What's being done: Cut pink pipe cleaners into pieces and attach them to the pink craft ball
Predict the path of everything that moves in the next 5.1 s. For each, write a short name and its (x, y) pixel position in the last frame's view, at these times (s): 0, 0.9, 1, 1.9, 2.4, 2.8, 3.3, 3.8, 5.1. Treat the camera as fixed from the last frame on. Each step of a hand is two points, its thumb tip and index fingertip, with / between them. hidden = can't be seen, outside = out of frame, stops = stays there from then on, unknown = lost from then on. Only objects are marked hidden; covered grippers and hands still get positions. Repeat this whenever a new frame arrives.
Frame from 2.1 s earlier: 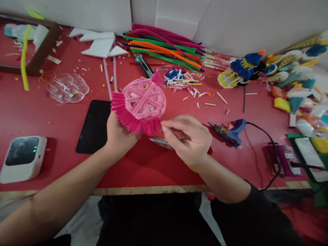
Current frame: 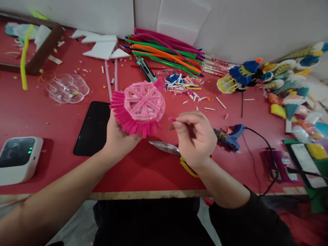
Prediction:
pink pipe cleaner craft ball: (141, 107) (142, 109) (143, 108) (141, 104) (140, 101) (120, 84) (130, 88) (136, 92) (143, 106)
short pink pipe cleaner piece: (172, 120) (160, 126) (160, 126) hidden hidden hidden hidden hidden hidden
right hand: (176, 122)/(175, 124) (169, 131)/(161, 132) (169, 130)/(161, 133) (172, 126)/(171, 116) (155, 124)/(151, 125) (167, 126)/(158, 118) (156, 126)/(145, 125) (160, 126)/(146, 124) (172, 132)/(172, 129)

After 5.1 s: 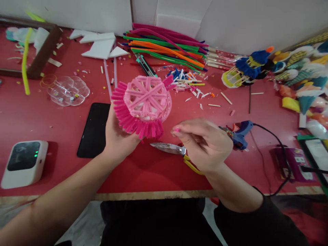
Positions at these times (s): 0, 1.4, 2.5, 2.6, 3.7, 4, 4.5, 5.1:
pink pipe cleaner craft ball: (143, 106) (151, 111) (137, 94) (136, 94) (150, 108) (151, 109) (136, 97) (134, 95)
short pink pipe cleaner piece: (177, 129) (168, 129) hidden hidden hidden hidden hidden hidden
left hand: (154, 133)/(138, 104) (156, 143)/(139, 106) (150, 122)/(128, 98) (150, 123)/(127, 99) (158, 139)/(131, 103) (160, 138)/(132, 104) (150, 125)/(125, 100) (147, 120)/(125, 98)
right hand: (175, 133)/(173, 130) (172, 134)/(169, 134) (162, 130)/(158, 134) (162, 131)/(159, 133) (171, 131)/(171, 128) (172, 132)/(167, 130) (174, 125)/(172, 119) (164, 128)/(159, 130)

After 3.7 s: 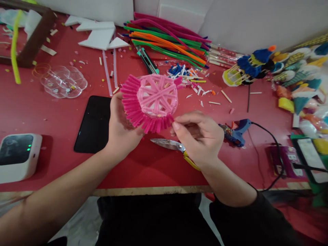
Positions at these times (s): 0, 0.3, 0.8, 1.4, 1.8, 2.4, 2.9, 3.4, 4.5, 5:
pink pipe cleaner craft ball: (152, 102) (153, 103) (138, 89) (135, 87) (147, 98) (150, 101) (151, 99) (143, 95) (144, 97) (149, 100)
short pink pipe cleaner piece: hidden hidden hidden (161, 123) (171, 114) (170, 117) (168, 116) hidden hidden hidden
short pink pipe cleaner piece: hidden hidden hidden hidden hidden hidden hidden hidden (179, 114) (171, 115)
left hand: (160, 134)/(132, 95) (161, 134)/(134, 97) (151, 120)/(126, 92) (148, 115)/(126, 90) (155, 132)/(130, 93) (159, 136)/(132, 92) (156, 127)/(134, 95) (153, 123)/(125, 93) (156, 128)/(127, 92) (157, 133)/(130, 92)
right hand: (174, 126)/(174, 122) (174, 127)/(169, 125) (176, 120)/(174, 114) (165, 124)/(161, 126) (175, 121)/(172, 116) (175, 123)/(171, 122) (174, 121)/(169, 118) (157, 131)/(157, 136) (177, 118)/(176, 118) (177, 121)/(171, 119)

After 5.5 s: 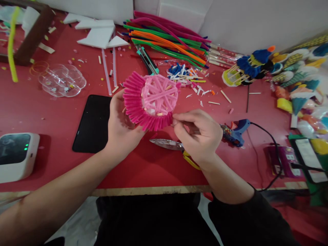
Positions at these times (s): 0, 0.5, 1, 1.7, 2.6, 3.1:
pink pipe cleaner craft ball: (153, 101) (150, 98) (134, 84) (151, 100) (152, 101) (139, 85)
left hand: (160, 127)/(136, 94) (158, 125)/(135, 93) (146, 111)/(127, 93) (154, 123)/(133, 90) (156, 124)/(137, 93) (146, 109)/(132, 96)
right hand: (178, 121)/(171, 120) (181, 118)/(177, 113) (156, 134)/(152, 137) (177, 118)/(174, 115) (178, 119)/(171, 119) (157, 125)/(151, 123)

